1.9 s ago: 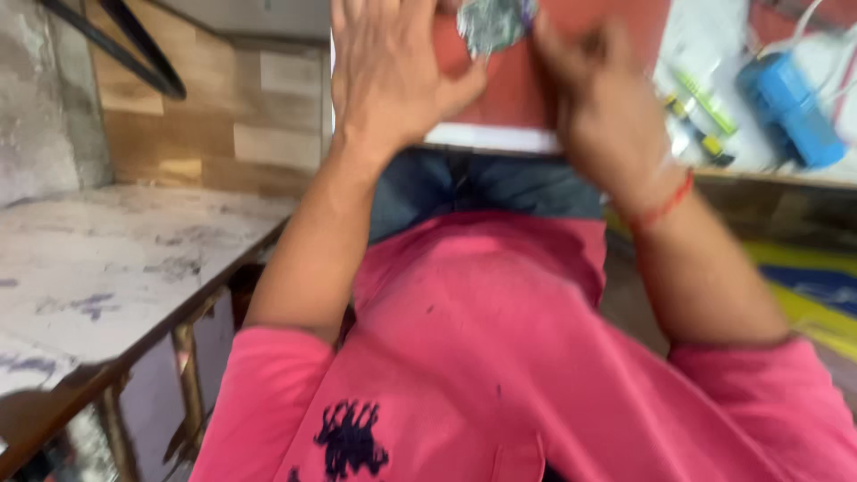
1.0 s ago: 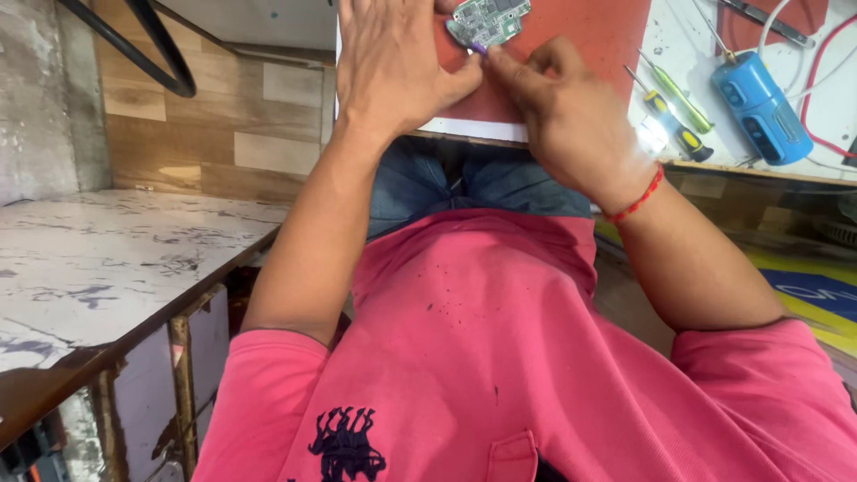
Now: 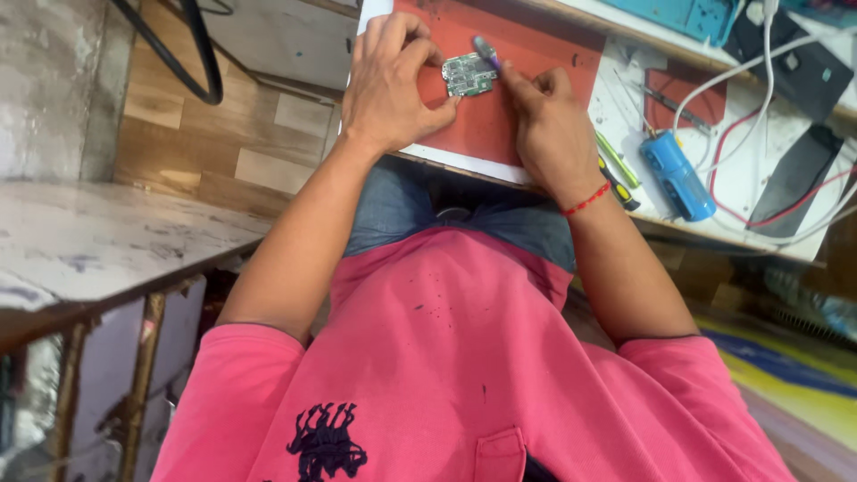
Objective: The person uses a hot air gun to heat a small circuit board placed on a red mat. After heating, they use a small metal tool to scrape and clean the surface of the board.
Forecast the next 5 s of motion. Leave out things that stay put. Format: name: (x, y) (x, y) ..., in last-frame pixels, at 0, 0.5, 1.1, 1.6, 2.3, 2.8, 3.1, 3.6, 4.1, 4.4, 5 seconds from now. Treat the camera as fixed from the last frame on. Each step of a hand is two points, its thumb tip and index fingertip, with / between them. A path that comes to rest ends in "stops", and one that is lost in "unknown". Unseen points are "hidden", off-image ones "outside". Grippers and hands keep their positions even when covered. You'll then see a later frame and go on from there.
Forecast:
small purple-handled brush: (491, 58) (488, 55) (492, 50) (487, 69) (507, 34) (485, 68) (470, 94) (486, 76) (503, 46) (476, 83) (507, 41)
small green circuit board: (469, 74) (467, 64) (474, 57) (471, 57) (476, 47) (477, 60) (481, 67) (479, 57) stops
left hand: (450, 96)/(435, 64) (452, 96)/(435, 52) (457, 89)/(440, 43) (461, 91)/(445, 47) (463, 92)/(440, 44) (464, 90)/(441, 50) (462, 95)/(445, 49) (462, 93)/(443, 52) stops

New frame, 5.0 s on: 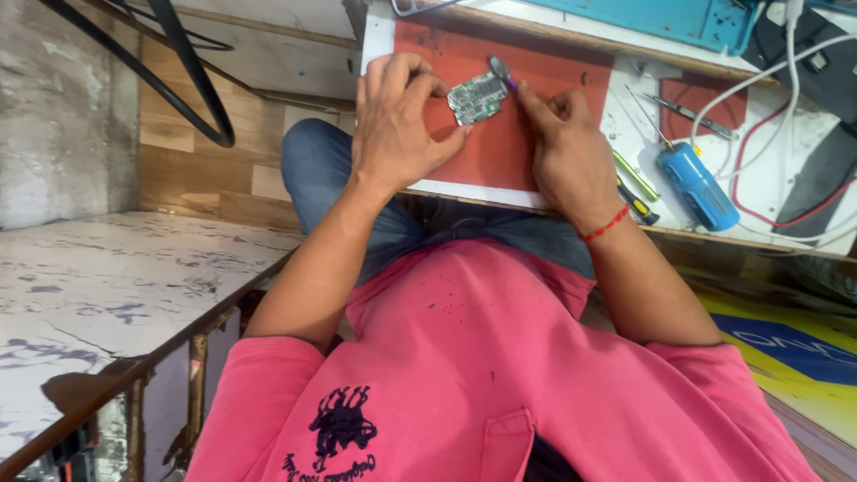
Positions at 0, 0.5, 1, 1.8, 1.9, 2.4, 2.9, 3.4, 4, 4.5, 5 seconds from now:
small purple-handled brush: (508, 79) (479, 105) (470, 122) (488, 83) (475, 112) (478, 108) (481, 112) (489, 85) (479, 113) (492, 85) (505, 83)
right hand: (535, 145)/(506, 107) (525, 147)/(496, 103) (526, 154)/(492, 115) (521, 145)/(493, 105) (520, 140)/(492, 100) (523, 138)/(495, 101) (519, 147)/(492, 113) (523, 146)/(493, 107) (512, 150)/(489, 114) (527, 147)/(498, 110) (530, 145)/(507, 106)

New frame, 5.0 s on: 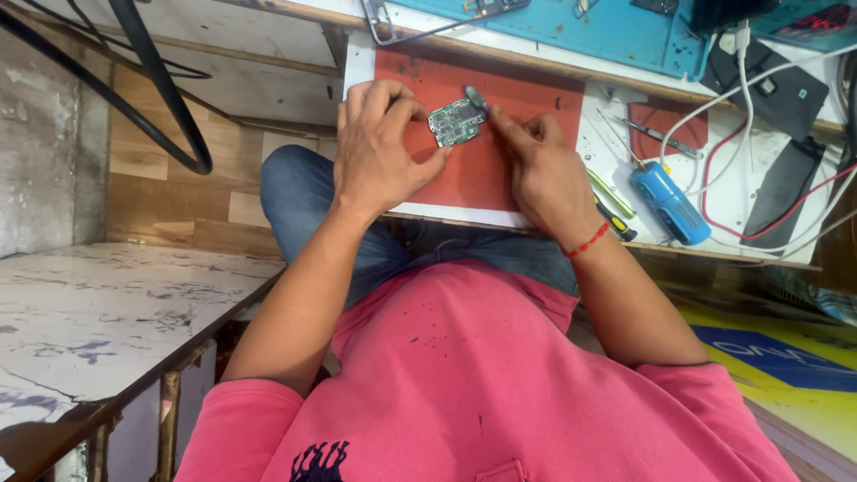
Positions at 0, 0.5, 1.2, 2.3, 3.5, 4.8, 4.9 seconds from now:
small purple-handled brush: (483, 104) (487, 103) (488, 102) (485, 101) (485, 115) (447, 141) (472, 108)
right hand: (511, 164)/(487, 127) (514, 159)/(488, 120) (509, 159)/(486, 122) (513, 158)/(486, 115) (511, 165)/(484, 129) (500, 174)/(466, 138) (501, 164)/(472, 127)

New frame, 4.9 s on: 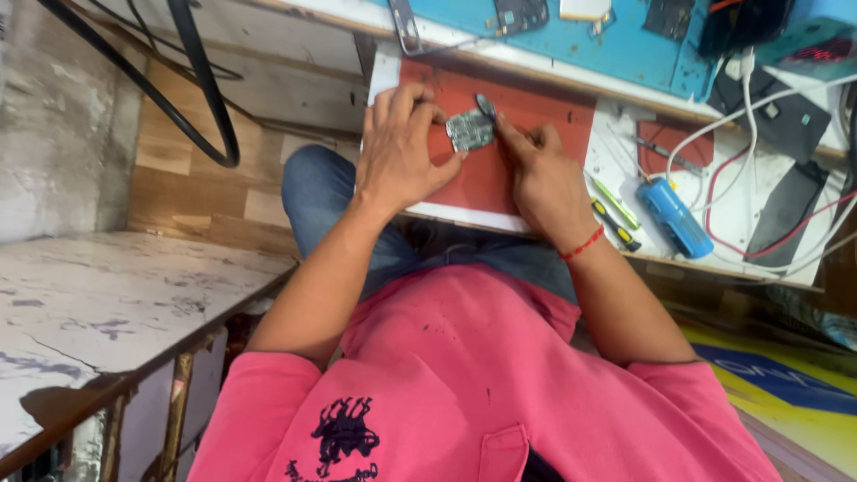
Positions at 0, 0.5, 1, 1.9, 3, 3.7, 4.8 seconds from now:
small purple-handled brush: (491, 112) (477, 133) (470, 148) (472, 115) (451, 147) (461, 151) (490, 130)
small green circuit board: (470, 130) (473, 125) (479, 129) (451, 131) (461, 129) (470, 135) (467, 133)
left hand: (458, 155)/(439, 121) (459, 157)/(442, 124) (460, 155)/(443, 121) (440, 159)/(422, 129) (446, 156)/(430, 124) (455, 155)/(437, 123) (462, 158)/(446, 115)
right hand: (514, 168)/(489, 131) (503, 170)/(481, 138) (507, 171)/(484, 138) (491, 168)/(471, 138) (487, 177)/(463, 144) (499, 178)/(470, 144) (520, 170)/(497, 129)

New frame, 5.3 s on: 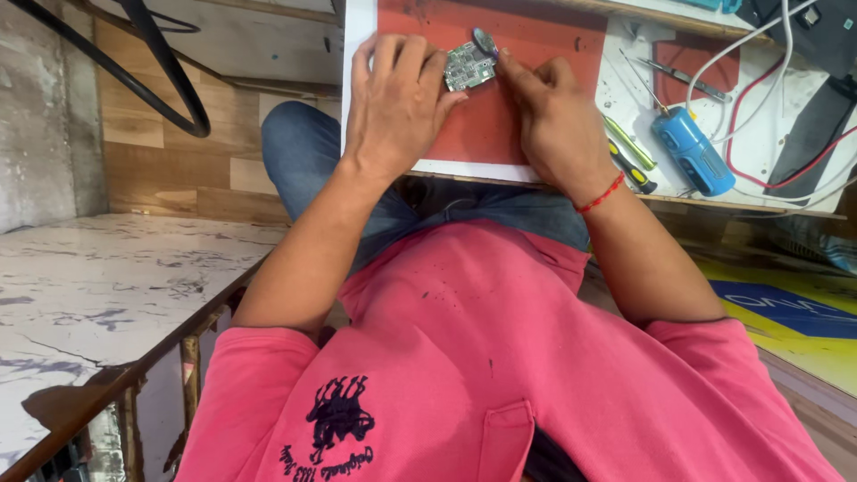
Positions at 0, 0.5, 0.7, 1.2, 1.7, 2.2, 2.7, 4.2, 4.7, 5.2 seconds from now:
small purple-handled brush: (493, 51) (487, 67) (501, 41) (492, 50) (461, 71) (488, 80) (489, 53) (490, 36) (484, 29) (482, 35)
left hand: (466, 102)/(447, 57) (469, 101)/(449, 52) (466, 104)/(442, 59) (470, 99)/(446, 53) (451, 87)/(429, 45) (456, 95)/(431, 54) (458, 85)/(432, 38) (455, 91)/(429, 49) stops
right hand: (519, 102)/(502, 63) (527, 116)/(498, 72) (528, 102)/(510, 59) (528, 111)/(506, 65) (515, 116)/(483, 80) (519, 105)/(493, 67) (514, 98)/(496, 50) (531, 92)/(504, 47) (510, 83)/(494, 41) (518, 93)/(496, 52)

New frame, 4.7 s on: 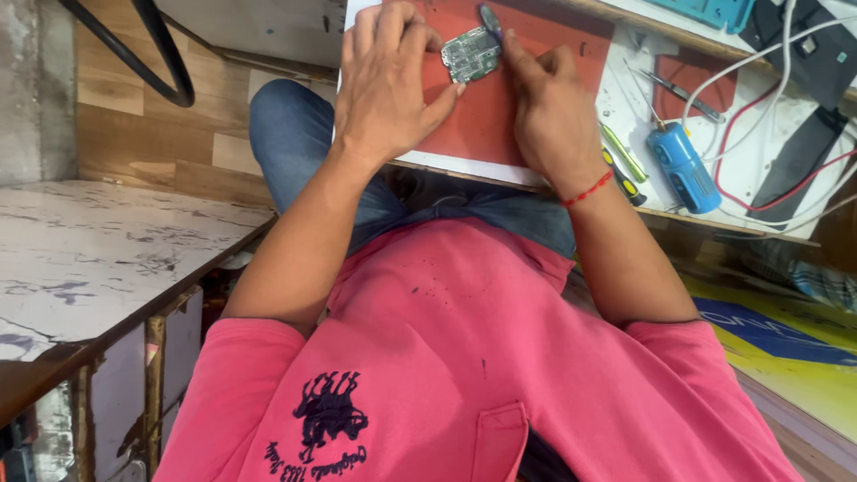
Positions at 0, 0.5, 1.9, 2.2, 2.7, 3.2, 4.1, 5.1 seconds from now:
small purple-handled brush: (497, 31) (494, 36) (507, 38) (484, 64) (475, 74) (474, 72) (491, 34) (492, 44)
right hand: (518, 88)/(506, 43) (526, 98)/(506, 55) (537, 89)/(519, 49) (530, 111)/(495, 67) (517, 112)/(485, 71) (524, 117)/(484, 72) (528, 92)/(504, 47) (531, 96)/(504, 50)

